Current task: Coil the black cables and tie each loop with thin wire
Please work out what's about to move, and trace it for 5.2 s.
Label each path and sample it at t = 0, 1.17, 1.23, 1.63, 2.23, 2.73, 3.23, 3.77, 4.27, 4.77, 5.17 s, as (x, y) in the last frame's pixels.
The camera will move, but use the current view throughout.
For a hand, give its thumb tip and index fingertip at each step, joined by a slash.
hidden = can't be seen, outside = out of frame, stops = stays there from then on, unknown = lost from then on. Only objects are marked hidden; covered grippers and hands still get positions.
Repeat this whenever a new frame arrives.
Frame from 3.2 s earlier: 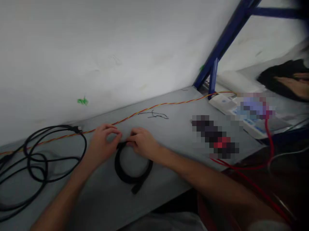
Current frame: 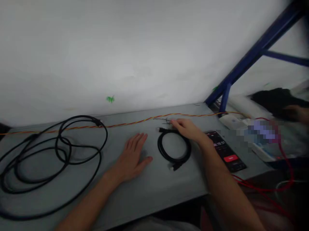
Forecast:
black cable with plugs: (70, 153) (67, 161) (68, 162) (83, 165) (117, 173) (122, 173) (120, 176) (120, 176) (124, 179) (133, 176) (116, 173)
left hand: (150, 158)/(147, 135) (50, 128)/(57, 126) (40, 129)/(52, 126) (54, 126)/(85, 127) (127, 143)/(123, 131) (71, 135)/(71, 135) (105, 136)/(104, 135) (105, 133)/(106, 141) (126, 146)/(123, 141) (119, 161)/(111, 175) (112, 200)/(117, 187)
right hand: (170, 121)/(175, 130) (164, 127)/(161, 126) (163, 127)/(160, 126) (156, 134)/(151, 131) unknown

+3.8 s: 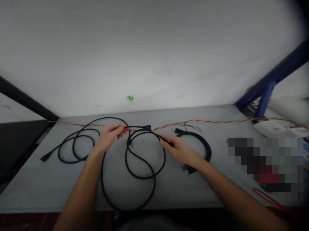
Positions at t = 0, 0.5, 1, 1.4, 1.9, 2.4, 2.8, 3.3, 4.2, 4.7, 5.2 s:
black cable with plugs: (135, 166) (138, 168) (147, 166) (132, 163) (131, 159) (132, 159) (138, 167) (137, 169) (132, 160) (132, 165) (132, 166)
left hand: (125, 126)/(125, 133) (142, 140)/(139, 135) (135, 149)/(128, 159) (127, 183)/(132, 174) (129, 171)/(125, 152) (135, 159)/(132, 143) (122, 161)/(126, 147) (125, 135)/(127, 134) (130, 127)/(131, 122) (137, 150)/(139, 135) (129, 187)/(137, 182)
right hand: (159, 142)/(152, 138) (159, 141)/(154, 139) (167, 147)/(160, 144) (162, 157)/(155, 160) (156, 166)/(150, 169) (150, 164)/(144, 151) (156, 151)/(149, 146) (154, 150)/(148, 146) (156, 155)/(153, 155) (155, 148)/(151, 146) (159, 156)/(160, 162)

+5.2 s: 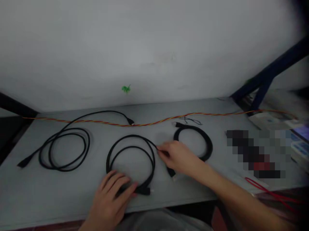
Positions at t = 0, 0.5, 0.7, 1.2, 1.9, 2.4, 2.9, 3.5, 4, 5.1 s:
black cable with plugs: (131, 164) (130, 165) (131, 166) (127, 173) (133, 168) (134, 173) (135, 165) (135, 160) (135, 157) (137, 161)
left hand: (130, 189)/(139, 184) (128, 192)/(129, 186) (123, 191)/(121, 188) (123, 195)/(114, 171) (132, 187)/(119, 159) (117, 183)/(119, 164) (118, 160)/(120, 148) (127, 188)/(132, 168) (133, 186)/(134, 184) (147, 187)/(133, 165)
right hand: (160, 153)/(161, 159) (156, 173)/(148, 161) (155, 176)/(147, 163) (153, 179)/(145, 175) (160, 178)/(149, 163) (153, 174)/(149, 167) (148, 149)/(147, 143) (149, 141)/(148, 140) (149, 140)/(148, 139) (155, 187)/(147, 176)

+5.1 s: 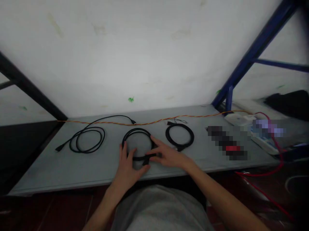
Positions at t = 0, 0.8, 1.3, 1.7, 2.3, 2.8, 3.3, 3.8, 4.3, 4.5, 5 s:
left hand: (145, 165)/(136, 150) (137, 167)/(128, 143) (137, 167)/(127, 153) (135, 166)/(129, 153) (131, 164)/(130, 151) (126, 165)/(132, 152) (136, 166)/(132, 155) (133, 163)/(129, 144) (131, 137)/(133, 134) stops
right hand: (151, 160)/(145, 155) (156, 155)/(146, 142) (152, 154)/(146, 147) (154, 153)/(149, 151) (149, 145)/(148, 144) (147, 143)/(145, 135) (146, 152)/(143, 141) (146, 145)/(147, 136) (148, 136)/(145, 134) (148, 136)/(146, 134) (140, 143)/(139, 141)

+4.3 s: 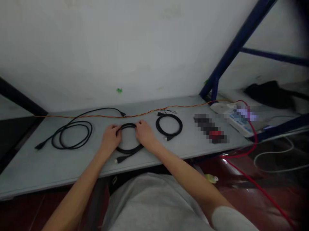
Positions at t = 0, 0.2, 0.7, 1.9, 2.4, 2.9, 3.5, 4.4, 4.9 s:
thin black tie wire: (168, 110) (168, 110) (168, 110) (168, 110) (168, 110) (168, 110) (169, 109) (168, 105) (156, 112)
left hand: (121, 130)/(123, 127) (121, 129)/(123, 126) (122, 130)/(123, 128) (126, 156)/(126, 149) (122, 153)/(124, 149) (122, 155)/(120, 149) (122, 155)/(121, 150) (121, 154)/(120, 151) (120, 153)/(124, 150)
right hand: (138, 129)/(136, 126) (138, 128)/(136, 126) (130, 135)/(128, 134) (128, 153)/(125, 154) (139, 152)/(130, 154) (140, 149)/(132, 150) (172, 109)/(172, 109) (176, 104)/(178, 107) (165, 116)/(164, 117)

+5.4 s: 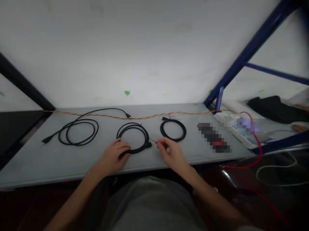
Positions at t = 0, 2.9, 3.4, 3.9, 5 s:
thin black tie wire: (150, 137) (170, 123) stops
left hand: (129, 154)/(133, 151) (129, 152)/(131, 147) (127, 154)/(130, 149) (127, 155)/(124, 138) (124, 152)/(124, 146)

